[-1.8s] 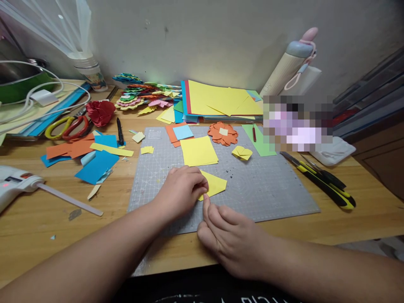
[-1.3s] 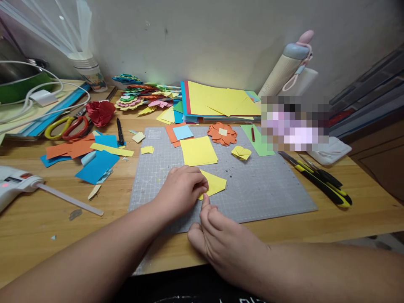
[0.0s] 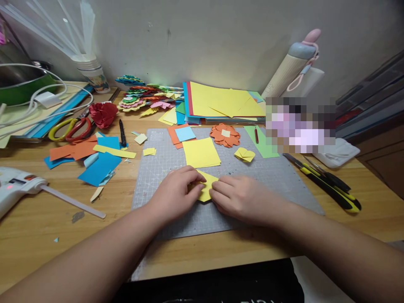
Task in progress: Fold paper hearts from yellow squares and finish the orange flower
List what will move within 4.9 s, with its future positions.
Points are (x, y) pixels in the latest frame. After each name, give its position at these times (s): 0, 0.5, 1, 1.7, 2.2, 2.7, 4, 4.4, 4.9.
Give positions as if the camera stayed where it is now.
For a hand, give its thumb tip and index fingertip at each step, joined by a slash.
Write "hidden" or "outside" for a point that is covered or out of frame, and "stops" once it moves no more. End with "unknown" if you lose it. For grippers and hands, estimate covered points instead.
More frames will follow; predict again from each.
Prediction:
left hand: (205, 186)/(206, 186) (202, 196)/(205, 202) (201, 208)/(207, 210) (202, 197)/(200, 204) (198, 190)/(191, 195) (198, 189)/(191, 195) (197, 191)/(186, 196) (199, 188)/(189, 190) (194, 187)/(189, 190)
right hand: (218, 196)/(219, 198) (216, 191)/(214, 193) (219, 197)/(212, 201) (221, 200)/(208, 202) (223, 201)/(207, 201) (222, 225)/(206, 205) (217, 210)/(204, 203) (214, 213)/(203, 205) (197, 213)/(194, 207)

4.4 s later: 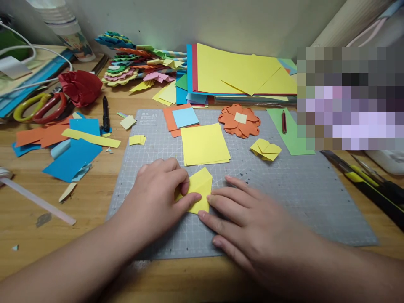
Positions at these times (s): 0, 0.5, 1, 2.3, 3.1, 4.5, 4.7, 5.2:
partly folded yellow paper heart: (198, 191) (198, 189) (197, 194) (191, 192) (186, 187) (194, 191) stops
left hand: (197, 192)/(182, 195) (190, 192)/(183, 196) (198, 194)/(182, 195) (198, 207)/(193, 169) (193, 186)/(183, 184) (189, 199)/(179, 205) (191, 195)/(180, 200) (189, 196)/(177, 202)
right hand: (214, 237)/(200, 219) (189, 234)/(188, 219) (201, 234)/(190, 215) (202, 193)/(200, 184) (200, 190)/(203, 192) (204, 195)/(212, 204) (205, 192)/(213, 202) (205, 192)/(212, 201)

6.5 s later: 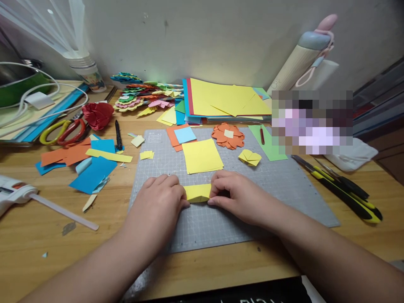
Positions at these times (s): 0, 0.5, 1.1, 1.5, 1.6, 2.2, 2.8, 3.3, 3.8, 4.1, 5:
partly folded yellow paper heart: (198, 193) (197, 193) (196, 193) (195, 193) (195, 193) (197, 194) (199, 190) (200, 195) (202, 193) (202, 194) (210, 203)
left hand: (187, 200)/(182, 205) (195, 194)/(184, 204) (195, 194)/(183, 200) (195, 197)/(192, 184) (195, 197)/(195, 187) (186, 193)/(195, 192) (186, 198)/(192, 198) (185, 192)/(196, 192) (188, 196)/(194, 194) (187, 196)/(194, 194) (207, 189)/(201, 201)
right hand: (211, 201)/(215, 203) (205, 190)/(211, 198) (205, 190)/(213, 198) (205, 190)/(213, 198) (204, 190)/(213, 198) (204, 203)/(202, 203) (183, 219)/(187, 215) (204, 232)/(198, 205) (215, 216)/(211, 206) (227, 208)/(232, 214) (210, 196)/(214, 201)

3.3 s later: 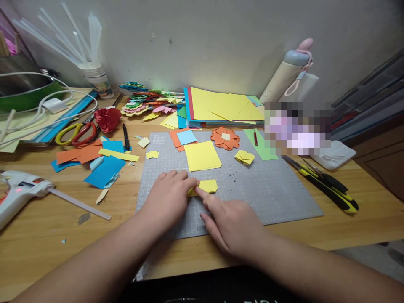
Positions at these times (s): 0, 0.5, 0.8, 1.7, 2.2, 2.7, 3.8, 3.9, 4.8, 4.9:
partly folded yellow paper heart: (201, 188) (203, 187) (203, 187) (211, 191) (207, 188) (205, 177) (202, 179) (203, 179) (208, 180) (209, 181)
left hand: (188, 186)/(197, 187) (190, 189)/(196, 188) (190, 189)/(196, 189) (208, 179)/(203, 191) (211, 168)/(206, 176) (199, 167)/(198, 173) (206, 170)/(199, 177) (207, 171)/(200, 178) (208, 171)/(199, 183) (208, 172)/(199, 183)
right hand: (206, 218)/(200, 196) (215, 205)/(211, 199) (225, 199)/(229, 205) (210, 185)/(214, 190) (209, 180)/(217, 186) (208, 169)/(209, 176) (206, 176)/(204, 181) (205, 176)/(206, 181) (209, 173)/(214, 181) (208, 175)/(214, 181)

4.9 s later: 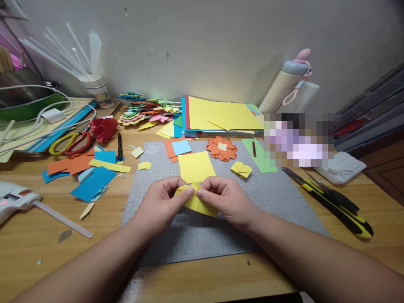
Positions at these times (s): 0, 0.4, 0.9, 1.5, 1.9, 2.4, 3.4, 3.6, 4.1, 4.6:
partly folded yellow paper heart: (198, 200) (201, 206) (193, 191) (199, 197) (203, 198) (198, 202) (194, 200) (194, 201) (193, 203) (194, 205)
left hand: (197, 190)/(187, 202) (198, 192)/(189, 204) (189, 181)/(182, 190) (198, 193)/(195, 196) (197, 197)/(199, 197) (197, 194)/(194, 201) (199, 191)/(194, 197) (198, 193)/(193, 199) stops
right hand: (196, 194)/(204, 199) (200, 195)/(210, 204) (202, 186)/(209, 195) (203, 186)/(206, 190) (204, 188)/(208, 194) (204, 184)/(210, 195) (203, 187)/(207, 197) (202, 189)/(208, 199) stops

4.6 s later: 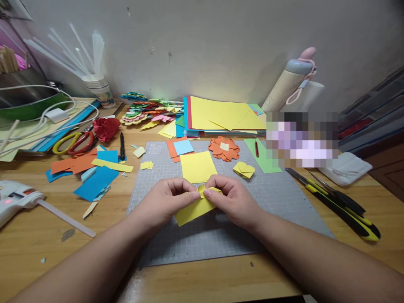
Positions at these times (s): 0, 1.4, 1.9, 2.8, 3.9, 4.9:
partly folded yellow paper heart: (197, 205) (197, 207) (196, 209) (204, 195) (209, 194) (211, 194)
right hand: (205, 192)/(211, 200) (205, 192)/(212, 200) (204, 195)/(211, 203) (201, 191)/(197, 189) (200, 192)/(196, 195) (201, 193)/(198, 196)

